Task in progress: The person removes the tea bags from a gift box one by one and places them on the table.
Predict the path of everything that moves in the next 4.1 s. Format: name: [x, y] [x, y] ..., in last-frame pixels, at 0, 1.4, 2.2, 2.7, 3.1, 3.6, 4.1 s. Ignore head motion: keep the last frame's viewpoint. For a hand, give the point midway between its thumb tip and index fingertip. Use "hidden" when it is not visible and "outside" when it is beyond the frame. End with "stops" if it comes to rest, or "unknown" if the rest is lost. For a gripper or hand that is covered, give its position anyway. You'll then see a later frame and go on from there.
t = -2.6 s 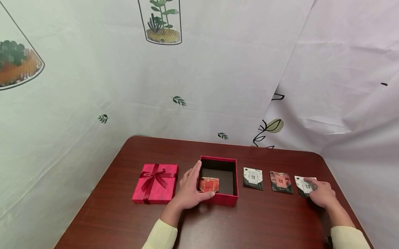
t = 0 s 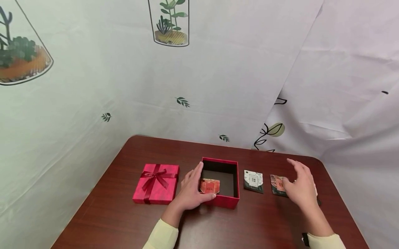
right hand: [287, 170] [260, 167] [242, 167] [232, 169] [224, 171] [217, 175] [213, 177]

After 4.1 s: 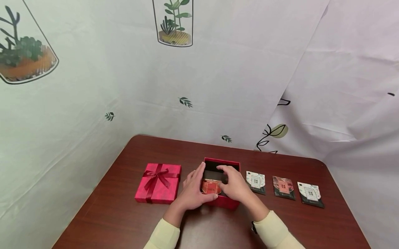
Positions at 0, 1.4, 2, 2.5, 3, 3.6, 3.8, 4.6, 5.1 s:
right hand: [215, 178] [207, 182] [206, 184] [207, 185] [208, 185] [209, 187] [208, 187] [211, 186] [211, 179]

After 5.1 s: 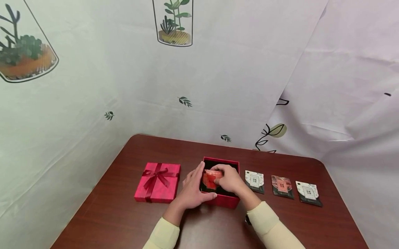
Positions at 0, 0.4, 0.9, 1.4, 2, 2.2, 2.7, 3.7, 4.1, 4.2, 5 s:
orange-red and black tea bag: [212, 181] [215, 177] [219, 172] [223, 171] [230, 173] [233, 176] [239, 181] [249, 191] [253, 196] [253, 198] [255, 205]
right hand: [210, 178] [216, 171] [220, 168] [224, 167] [232, 170] [235, 171] [242, 176] [251, 187] [255, 192] [255, 194] [257, 201]

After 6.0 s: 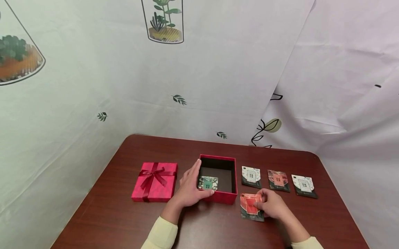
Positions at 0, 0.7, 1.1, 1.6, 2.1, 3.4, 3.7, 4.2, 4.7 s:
right hand: [255, 204] [255, 203] [257, 198] [256, 184] [246, 174] [214, 176] [209, 180] stops

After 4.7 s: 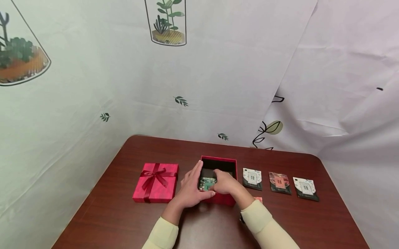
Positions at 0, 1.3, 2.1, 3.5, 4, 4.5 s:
teal floral tea bag: [208, 185] [208, 185] [208, 183] [210, 177] [213, 171] [218, 169]
right hand: [208, 182] [206, 183] [205, 185] [209, 175] [213, 168] [219, 166]

